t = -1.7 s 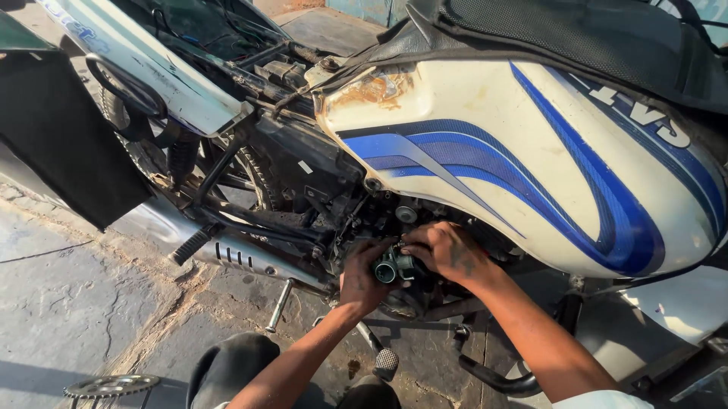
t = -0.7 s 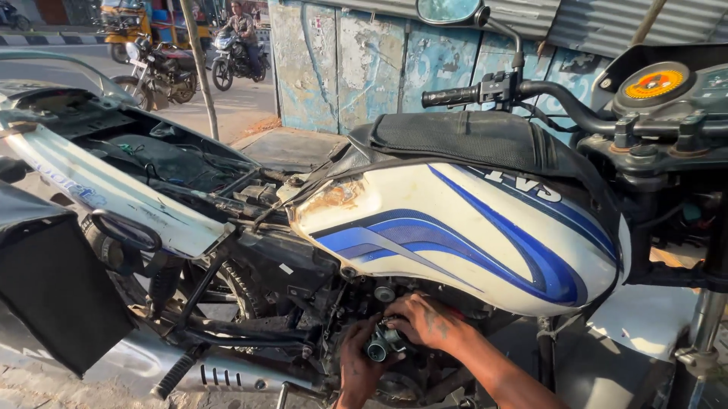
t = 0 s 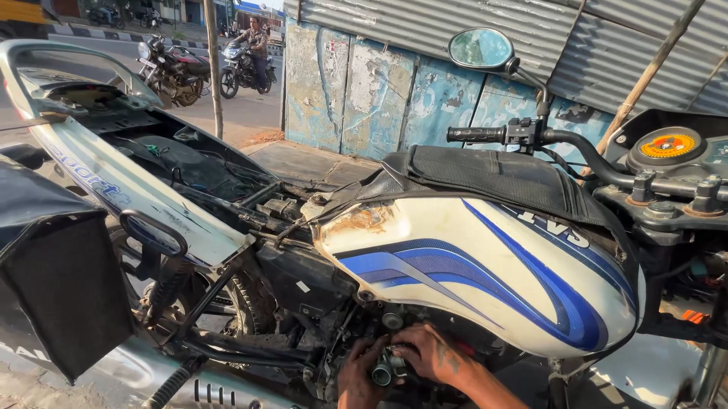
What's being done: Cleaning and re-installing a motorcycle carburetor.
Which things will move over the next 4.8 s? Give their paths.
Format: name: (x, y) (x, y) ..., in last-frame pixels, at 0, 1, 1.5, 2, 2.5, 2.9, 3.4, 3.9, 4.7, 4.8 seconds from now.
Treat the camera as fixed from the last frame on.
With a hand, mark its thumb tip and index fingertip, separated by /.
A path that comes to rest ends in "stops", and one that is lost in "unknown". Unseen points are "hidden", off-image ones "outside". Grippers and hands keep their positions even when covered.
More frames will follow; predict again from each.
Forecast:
left hand: (404, 387)/(387, 334) (409, 383)/(389, 342) (409, 384)/(389, 341) (412, 383)/(391, 343) (410, 383)/(390, 339) (413, 382)/(390, 339) (412, 375)/(386, 334) (409, 371)/(390, 331) (409, 378)/(370, 340) (412, 389)/(378, 345)
right hand: (393, 353)/(391, 341) (400, 351)/(396, 337) (400, 350)/(398, 335) (397, 350)/(395, 337) (399, 350)/(401, 330) (394, 353)/(393, 341) (400, 345)/(401, 330) (396, 348)/(397, 331) (390, 350)/(387, 334) (390, 351)/(387, 336)

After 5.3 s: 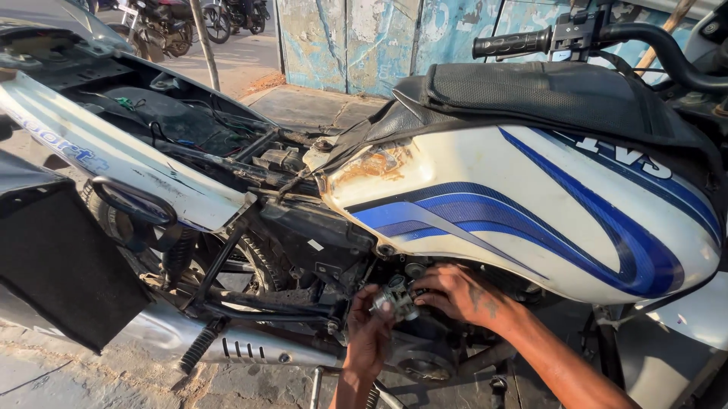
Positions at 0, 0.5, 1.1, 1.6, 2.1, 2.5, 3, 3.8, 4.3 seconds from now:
silver metal carburetor: (395, 301) (393, 299) (463, 350) (470, 340) (477, 345) (482, 348) (478, 349) stops
left hand: (396, 308)/(382, 289) (409, 318)/(387, 275) (436, 303)/(445, 294) (456, 311)/(462, 305) (465, 317)/(465, 316) (471, 322)/(464, 326) (469, 324)/(463, 325) (464, 319)/(462, 320) (469, 317)/(462, 321)
right hand: (422, 299)/(422, 284) (425, 309)/(425, 284) (436, 354)/(489, 344) (487, 362)/(477, 355) (459, 354)/(469, 353) (461, 355)/(483, 347) (455, 362)/(501, 356) (451, 358)/(489, 342) (450, 359)/(497, 348)

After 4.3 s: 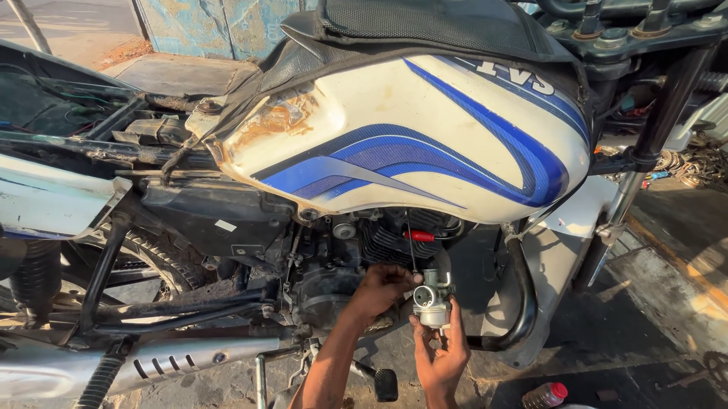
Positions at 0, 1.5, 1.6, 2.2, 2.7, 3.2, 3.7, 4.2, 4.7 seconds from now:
silver metal carburetor: (431, 302) (416, 313) (412, 316) (412, 308) (410, 312) (413, 312) (425, 308) (425, 311) (400, 313)
left hand: (419, 279)/(413, 286) (415, 286)/(406, 285) (409, 287)/(402, 274) (409, 286)/(408, 268) (411, 284)/(407, 278) (412, 278)/(414, 277) (411, 292)/(412, 282) (416, 290)/(418, 282) (401, 292)/(400, 281)
right hand: (414, 324)/(451, 297) (437, 319)/(412, 320) (436, 318)/(405, 317) (408, 325)/(414, 317) (437, 319)/(419, 328) (447, 313)/(414, 312) (422, 323)/(416, 323) (453, 315)/(410, 329) (388, 333)/(417, 300)

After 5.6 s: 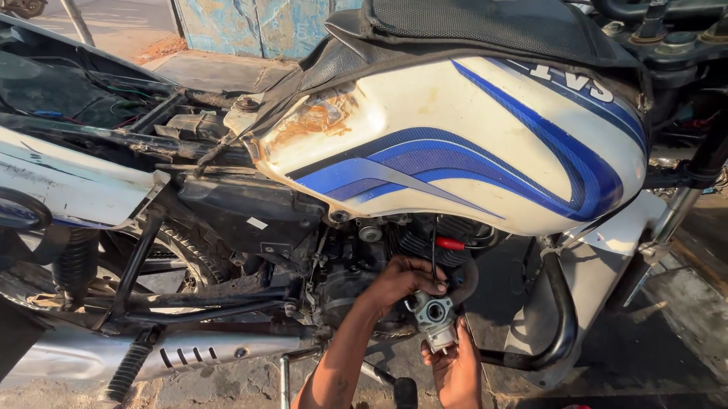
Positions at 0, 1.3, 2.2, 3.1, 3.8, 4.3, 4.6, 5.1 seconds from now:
silver metal carburetor: (435, 319) (463, 308) (452, 309) (437, 314) (439, 309) (451, 307) (460, 305) (461, 305)
left hand: (441, 290)/(443, 280) (448, 292)/(455, 281) (455, 287)/(447, 278) (448, 288)/(434, 295) (431, 263)/(421, 272) (438, 285)/(437, 277) (449, 287)/(448, 282) (447, 288)/(445, 286)
right hand: (464, 323)/(441, 323) (488, 318)/(434, 328) (441, 322)/(445, 318) (459, 320)/(433, 321) (434, 330)/(451, 306) (455, 324)/(441, 316) (482, 319)/(439, 314) (442, 324)/(481, 309)

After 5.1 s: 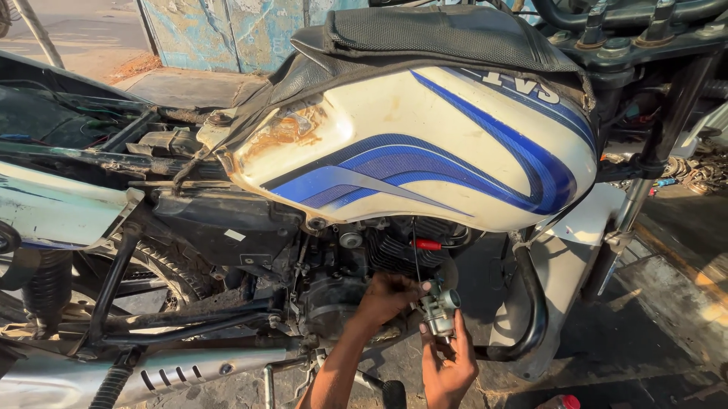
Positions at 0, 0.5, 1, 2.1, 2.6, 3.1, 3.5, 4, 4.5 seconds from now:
silver metal carburetor: (439, 309) (436, 310) (432, 307) (440, 301) (439, 303) (428, 298) (395, 286) (395, 297) (392, 293)
left hand: (424, 294)/(422, 292) (429, 287)/(421, 296) (424, 285)/(415, 296) (430, 280)/(416, 297) (426, 282)/(418, 298) (433, 296)/(414, 277) (419, 303)/(387, 269) (419, 313)/(388, 277) (415, 313)/(384, 271)
right hand: (423, 331)/(459, 310) (425, 332)/(451, 311) (418, 329)/(448, 307) (435, 326)/(453, 311) (432, 328)/(446, 315) (420, 322)/(441, 307) (404, 292)/(416, 278) (406, 302)/(405, 293) (406, 300)/(404, 293)

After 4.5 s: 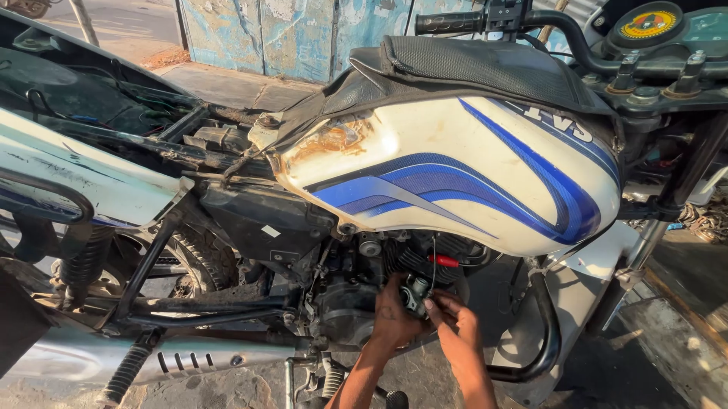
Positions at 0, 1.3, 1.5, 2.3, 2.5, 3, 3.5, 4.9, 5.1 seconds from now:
silver metal carburetor: (415, 294) (423, 297) (423, 295) (413, 304) (401, 297) (406, 307) stops
left hand: (436, 316)/(410, 273) (440, 311)/(418, 274) (436, 309)/(412, 272) (418, 335)/(407, 274) (410, 308)/(392, 272) (392, 276)/(408, 291) (397, 277)/(410, 295) (388, 288)/(403, 299) (385, 282)/(407, 298)
right hand: (427, 303)/(426, 296) (432, 302)/(433, 295) (432, 301)/(433, 293) (436, 306)/(426, 294) (425, 305)/(420, 288) (411, 300)/(410, 284) (411, 297)/(413, 281) (399, 256)/(398, 236) (396, 263)/(394, 246)

